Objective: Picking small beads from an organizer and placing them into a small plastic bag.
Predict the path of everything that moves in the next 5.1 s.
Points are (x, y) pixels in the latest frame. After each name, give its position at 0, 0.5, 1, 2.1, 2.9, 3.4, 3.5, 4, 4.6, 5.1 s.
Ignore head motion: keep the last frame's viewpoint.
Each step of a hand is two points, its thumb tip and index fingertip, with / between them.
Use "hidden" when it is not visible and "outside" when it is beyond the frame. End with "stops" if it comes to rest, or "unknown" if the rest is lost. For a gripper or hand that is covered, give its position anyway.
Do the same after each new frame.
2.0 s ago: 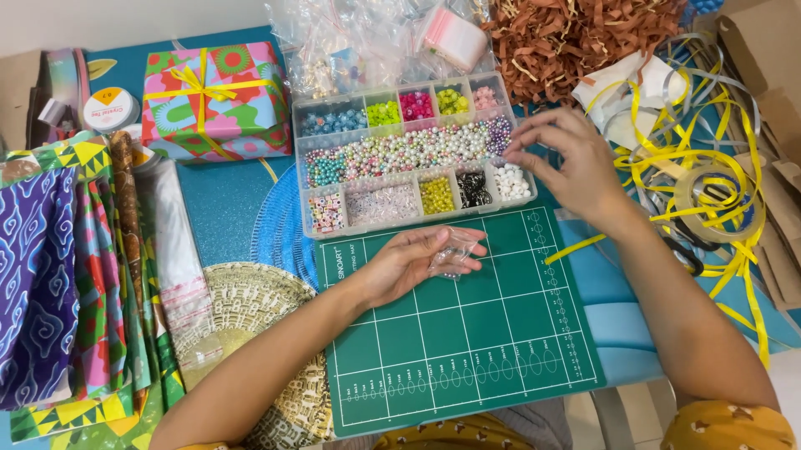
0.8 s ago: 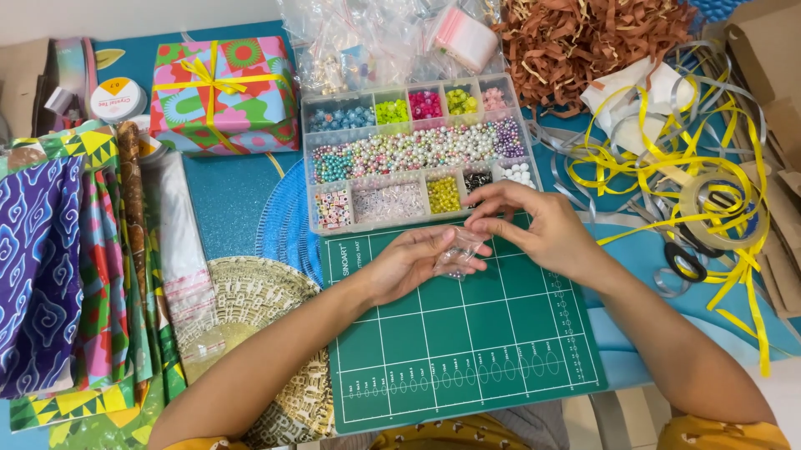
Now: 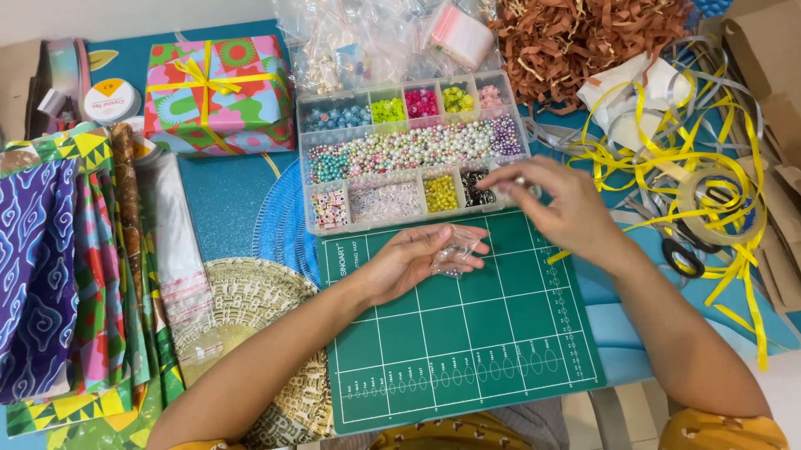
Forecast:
right hand: (500, 187)/(483, 177) (519, 146)/(524, 142) (517, 150)/(523, 148) (469, 224)/(466, 220) (472, 225)/(463, 221) (519, 149)/(524, 146) (517, 150)/(524, 147) (517, 152)/(522, 150) (511, 174)/(515, 164) (478, 228)/(470, 212)

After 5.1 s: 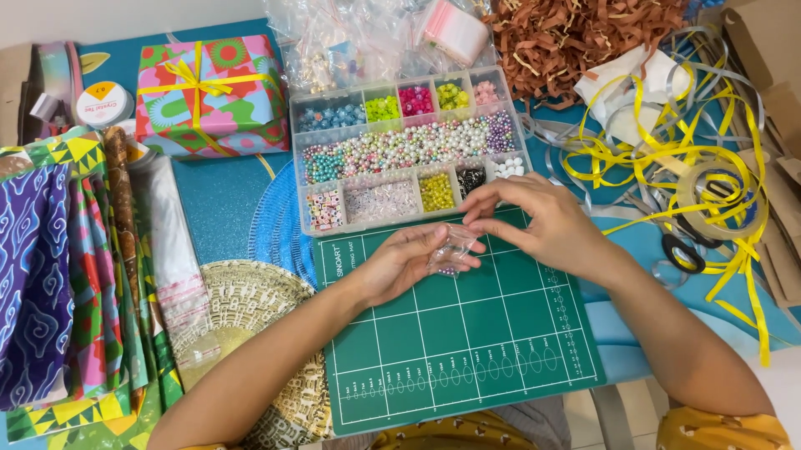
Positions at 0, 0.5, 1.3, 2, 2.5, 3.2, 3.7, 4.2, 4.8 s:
right hand: (473, 226)/(465, 211) (435, 302)/(429, 298) (511, 148)/(499, 143) (500, 150)/(491, 135) (499, 145)/(501, 137) (466, 220)/(461, 216) (467, 219)/(455, 214) (467, 218)/(450, 196) (469, 224)/(453, 191)

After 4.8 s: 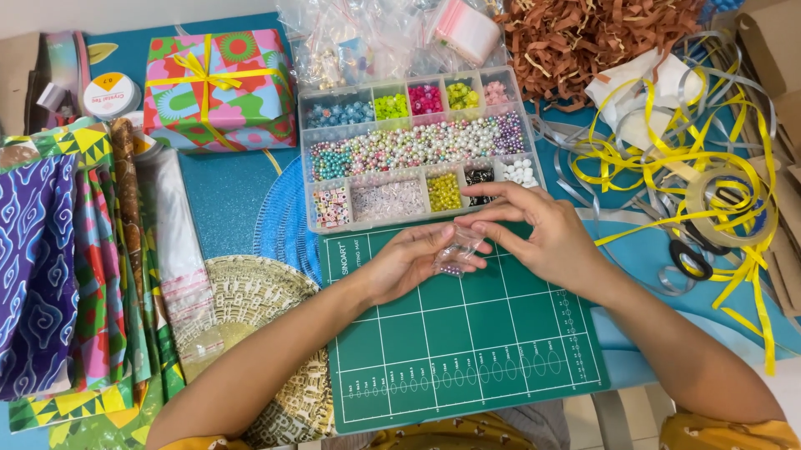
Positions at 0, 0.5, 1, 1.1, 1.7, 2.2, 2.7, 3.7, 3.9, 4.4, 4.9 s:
right hand: (478, 226)/(463, 192) (527, 136)/(517, 129) (503, 151)/(502, 152) (502, 151)/(501, 151) (517, 129)/(515, 123) (521, 115)/(506, 124) (508, 137)/(519, 137) (485, 226)/(473, 216) (481, 227)/(470, 218) stops

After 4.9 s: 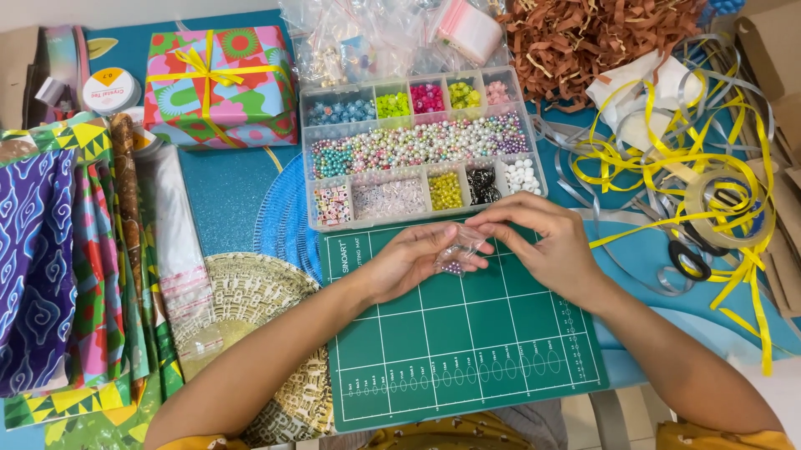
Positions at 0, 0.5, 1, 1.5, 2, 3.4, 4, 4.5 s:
right hand: (480, 224)/(471, 221) (482, 227)/(479, 208) (481, 222)/(479, 218) (479, 223)/(469, 209) (478, 223)/(469, 196) (514, 150)/(502, 141) (506, 149)/(504, 141) (483, 220)/(475, 209)

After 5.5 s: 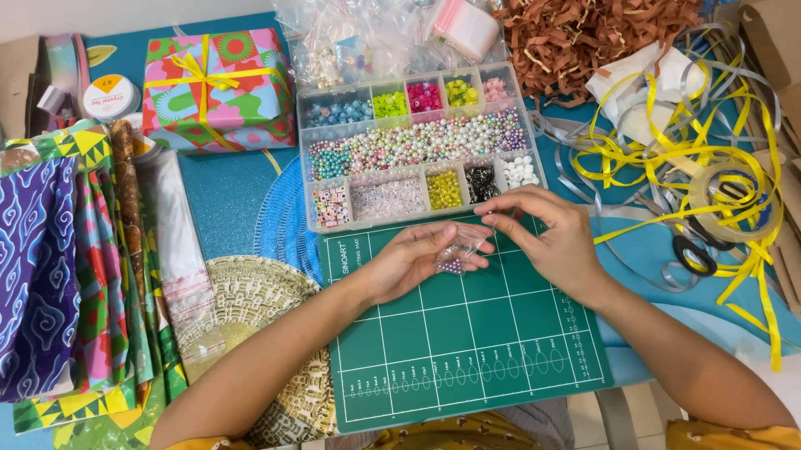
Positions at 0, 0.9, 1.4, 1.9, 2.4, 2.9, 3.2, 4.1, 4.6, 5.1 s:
right hand: (485, 219)/(480, 209) (476, 223)/(469, 211) (478, 223)/(467, 212) (477, 224)/(458, 213) (534, 141)/(521, 136) (509, 141)/(510, 135) (512, 141)/(520, 138) (503, 147)/(501, 138) (478, 223)/(471, 211) (479, 223)/(469, 216)

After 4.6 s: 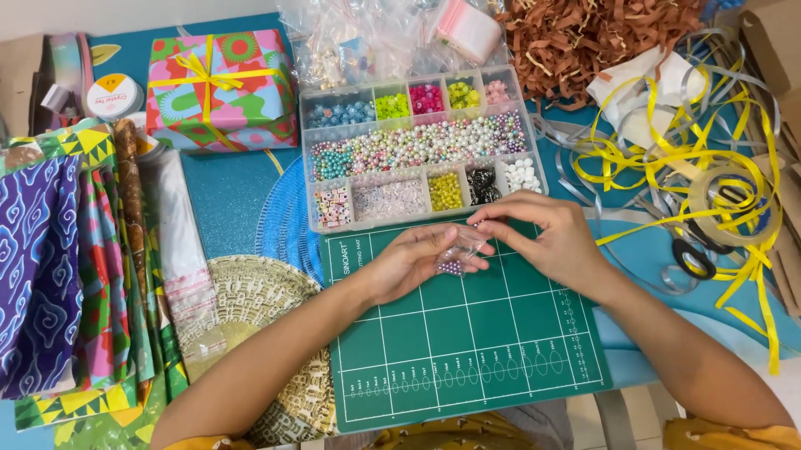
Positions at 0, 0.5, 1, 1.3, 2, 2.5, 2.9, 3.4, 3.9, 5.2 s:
small clear plastic bag: (459, 250) (460, 250) (460, 250) (461, 251) (460, 251) (461, 250) (460, 250) (461, 249) (461, 250) (413, 200)
left hand: (456, 227)/(487, 235) (455, 227)/(487, 235) (455, 227)/(487, 235) (455, 228)/(486, 236) (455, 228)/(486, 236) (455, 229)/(486, 236) (455, 228)/(486, 235) (456, 228)/(487, 236) (455, 228)/(487, 235) (390, 182)/(439, 173)
right hand: (480, 226)/(473, 214) (481, 226)/(471, 219) (479, 227)/(474, 217) (479, 226)/(474, 214) (475, 228)/(468, 215) (479, 228)/(469, 219) (480, 230)/(467, 218) (483, 225)/(474, 216) (487, 227)/(470, 212) (455, 236)/(433, 233)

